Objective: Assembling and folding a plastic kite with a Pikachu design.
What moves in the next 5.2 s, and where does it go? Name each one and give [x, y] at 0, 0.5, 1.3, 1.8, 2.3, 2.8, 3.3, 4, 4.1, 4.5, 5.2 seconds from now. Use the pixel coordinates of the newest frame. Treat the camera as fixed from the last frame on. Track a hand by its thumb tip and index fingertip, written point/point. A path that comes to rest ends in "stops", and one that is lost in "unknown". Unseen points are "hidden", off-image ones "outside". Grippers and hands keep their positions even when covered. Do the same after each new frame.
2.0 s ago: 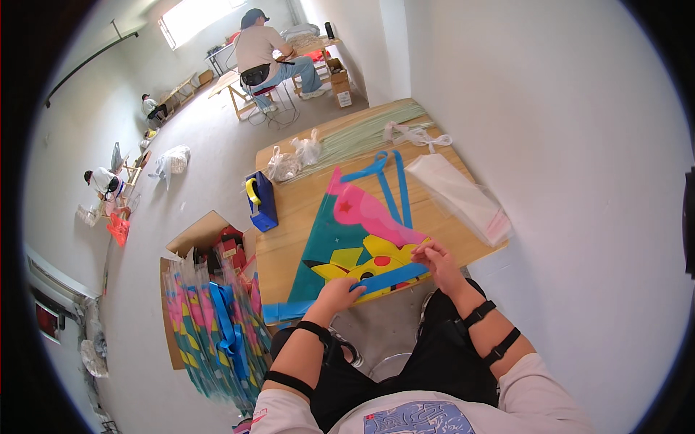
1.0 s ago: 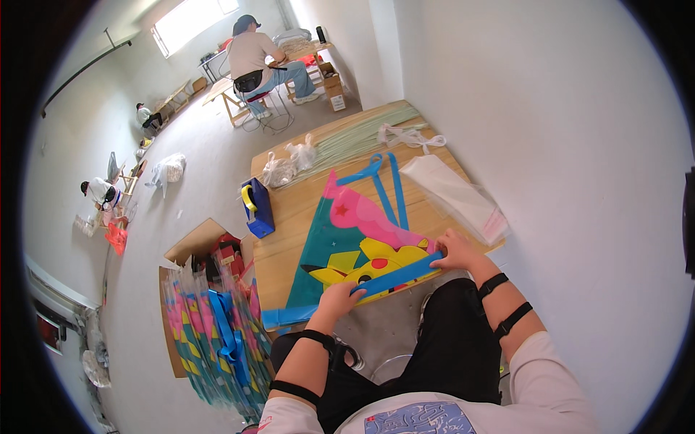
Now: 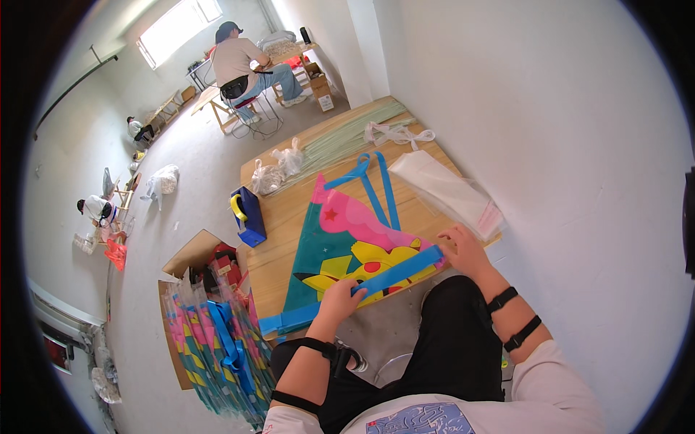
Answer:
right hand: [442, 253]/[441, 238] [438, 266]/[429, 243] [439, 261]/[437, 250] [439, 262]/[437, 253] [431, 252]/[437, 253] [433, 257]/[438, 253] [432, 257]/[438, 252] [433, 257]/[439, 250] [433, 257]/[438, 250] [435, 254]/[438, 248] [398, 262]/[403, 235]

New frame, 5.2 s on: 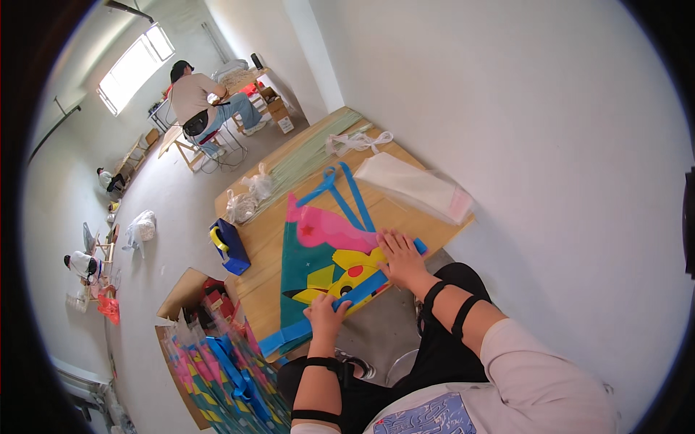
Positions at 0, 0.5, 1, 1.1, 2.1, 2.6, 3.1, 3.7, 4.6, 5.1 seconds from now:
blue kite tail ribbon: [354, 296] [353, 296] [353, 298] [353, 298] [341, 307] stops
left hand: [350, 304]/[337, 304] [349, 305]/[336, 304] [349, 306]/[336, 305] [349, 306]/[336, 306] [302, 336]/[289, 339] [293, 341]/[280, 346] [291, 342]/[277, 344] [331, 324]/[322, 301] [313, 337]/[301, 321] [312, 340]/[298, 332]

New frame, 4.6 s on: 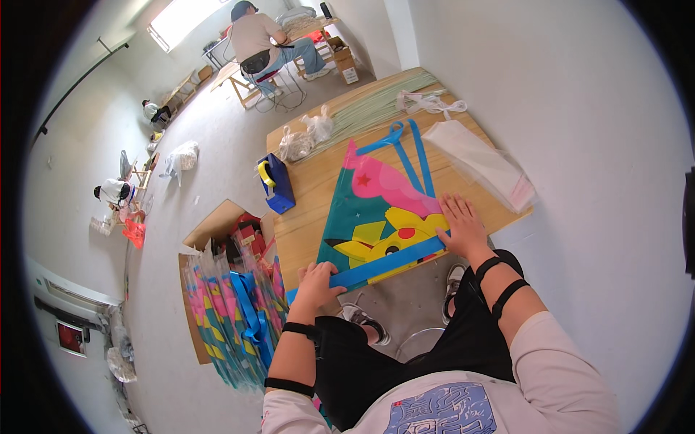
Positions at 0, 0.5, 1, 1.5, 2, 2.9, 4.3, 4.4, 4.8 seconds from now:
left hand: [344, 292]/[335, 272] [341, 295]/[329, 283] [341, 295]/[329, 282] [337, 294]/[315, 276] [408, 287]/[391, 257] [350, 286]/[332, 269] [357, 284]/[335, 267] [357, 283]/[335, 267] [362, 281]/[339, 265]

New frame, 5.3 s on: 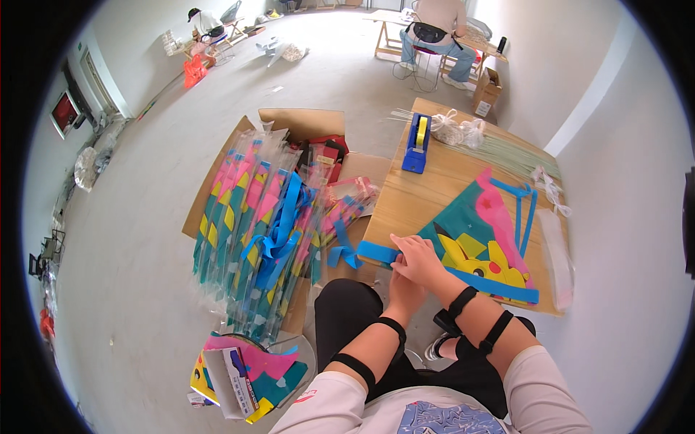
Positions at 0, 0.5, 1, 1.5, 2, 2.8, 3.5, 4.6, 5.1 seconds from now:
blue kite tail ribbon: [450, 275] [447, 275] [431, 250] [451, 270] stops
left hand: [427, 277]/[423, 252] [432, 276]/[428, 250] [434, 280]/[424, 254] [427, 278]/[419, 251] [424, 278]/[419, 250] [418, 276]/[413, 249] [416, 284]/[419, 268] [416, 285]/[402, 254] [420, 283]/[417, 251]
right hand: [396, 264]/[393, 237] [383, 264]/[376, 238] [468, 238]/[463, 224] [507, 274]/[509, 271] [518, 288]/[521, 285] [513, 293]/[520, 289] stops

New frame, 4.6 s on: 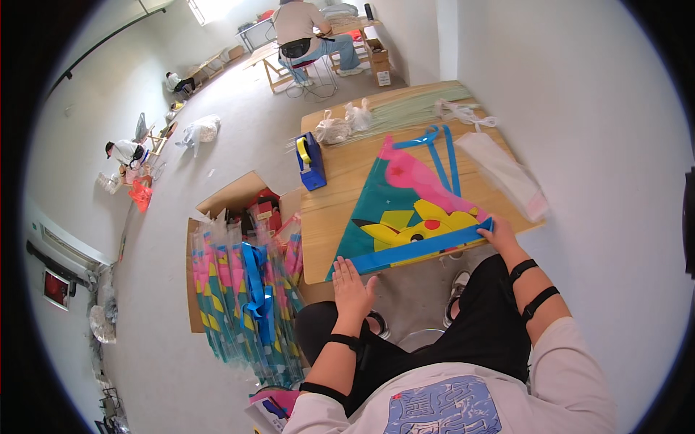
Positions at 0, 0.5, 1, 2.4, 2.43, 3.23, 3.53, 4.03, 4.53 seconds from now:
left hand: [374, 279]/[346, 260] [373, 276]/[353, 252] [445, 269]/[447, 240] [428, 260]/[428, 251] [424, 259]/[424, 250] [419, 263]/[420, 246] [420, 264]/[420, 247] [417, 266]/[418, 250] [414, 259]/[413, 254]
right hand: [479, 231]/[485, 221] [473, 233]/[481, 224] [471, 233]/[482, 226] [459, 260]/[451, 245] [459, 260]/[451, 245] [462, 265]/[452, 246] [461, 264]/[452, 240] [462, 259]/[454, 239] [459, 248]/[456, 243]

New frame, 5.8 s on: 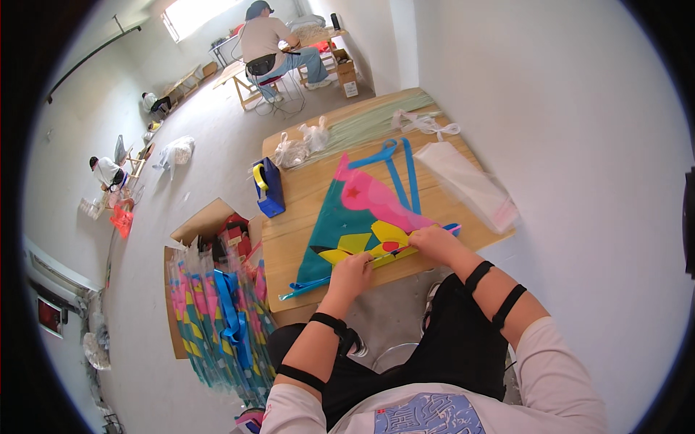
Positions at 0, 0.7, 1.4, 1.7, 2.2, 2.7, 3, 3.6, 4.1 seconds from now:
blue kite tail ribbon: [375, 259] [452, 230] stops
left hand: [370, 267]/[368, 261] [305, 276]/[302, 273] [307, 275]/[302, 272] [304, 274]/[300, 266] [371, 268]/[355, 245] [368, 267]/[353, 245] [358, 262]/[332, 244] [341, 270]/[309, 253] [385, 286]/[379, 259]
right hand: [417, 245]/[416, 246] [413, 242]/[413, 240] [413, 240]/[413, 237] [412, 240]/[413, 236] [413, 240]/[413, 236] [403, 248]/[409, 220] [409, 246]/[417, 216] [406, 249]/[418, 215] [406, 251]/[418, 216]

